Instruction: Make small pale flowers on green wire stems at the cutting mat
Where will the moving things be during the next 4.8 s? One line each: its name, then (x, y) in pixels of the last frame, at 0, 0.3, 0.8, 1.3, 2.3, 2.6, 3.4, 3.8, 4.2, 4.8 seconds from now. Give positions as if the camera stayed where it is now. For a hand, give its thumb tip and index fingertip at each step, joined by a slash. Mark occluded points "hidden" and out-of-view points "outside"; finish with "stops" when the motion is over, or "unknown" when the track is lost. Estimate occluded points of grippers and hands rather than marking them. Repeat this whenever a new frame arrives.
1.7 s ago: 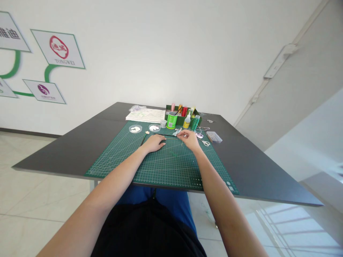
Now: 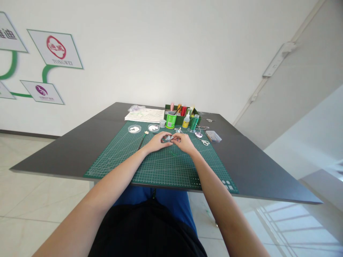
small pale flower on wire stem: (169, 138) (168, 138) (168, 139) (169, 140) (169, 139) (169, 138) (170, 137) (170, 138) (170, 136) (176, 129)
left hand: (173, 144)/(173, 136) (173, 143)/(173, 136) (173, 143)/(173, 136) (173, 147)/(173, 133) (173, 144)/(171, 133) (173, 142)/(172, 133) (169, 136)/(170, 133) (169, 137)/(170, 133) (166, 133)/(168, 132) (162, 138)/(164, 138)
right hand: (172, 141)/(171, 140) (172, 141)/(170, 141) (173, 141)/(170, 142) (171, 142)/(170, 142) (172, 142)/(170, 142) (172, 141)/(171, 141) (172, 140)/(172, 139) (172, 140)/(171, 140) (172, 139)/(173, 138) (175, 132)/(177, 132)

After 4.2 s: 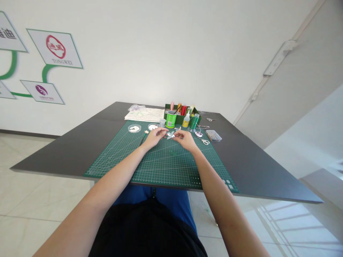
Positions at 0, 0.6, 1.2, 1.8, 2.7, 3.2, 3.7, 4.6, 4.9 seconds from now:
small pale flower on wire stem: (170, 135) (176, 128) stops
left hand: (166, 132)/(168, 131) (162, 138)/(164, 138) (160, 138)/(161, 138) (161, 137)/(162, 133) (160, 137)/(161, 134) (158, 137)/(161, 136) (158, 137)/(159, 137) (158, 135)/(159, 137) (159, 134)/(160, 136)
right hand: (172, 138)/(173, 138) (175, 131)/(177, 131) stops

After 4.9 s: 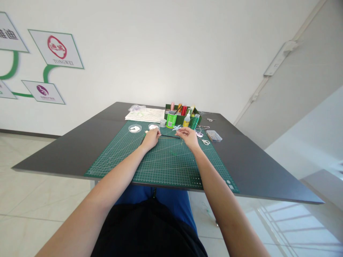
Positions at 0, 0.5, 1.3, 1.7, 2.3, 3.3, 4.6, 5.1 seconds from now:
small pale flower on wire stem: (177, 128) (178, 128) (185, 129) (183, 129) (179, 131) (180, 130) (185, 125) (183, 125)
thin black stick: (169, 136) (169, 134) (169, 128) (170, 128) (172, 131) (174, 133) (171, 141) (170, 142)
left hand: (159, 134)/(160, 136) (160, 133)/(160, 134) (159, 130)/(158, 132) (161, 130)/(159, 132) (164, 132)/(161, 134) (168, 136)/(164, 138) (161, 139)/(160, 141) (159, 141)/(158, 141)
right hand: (175, 132)/(178, 132) (176, 131)/(179, 132) (185, 126)/(189, 129) (184, 126)/(189, 129) (183, 126)/(187, 130) (184, 126)/(187, 128) (182, 127)/(183, 129) (181, 128)/(182, 130)

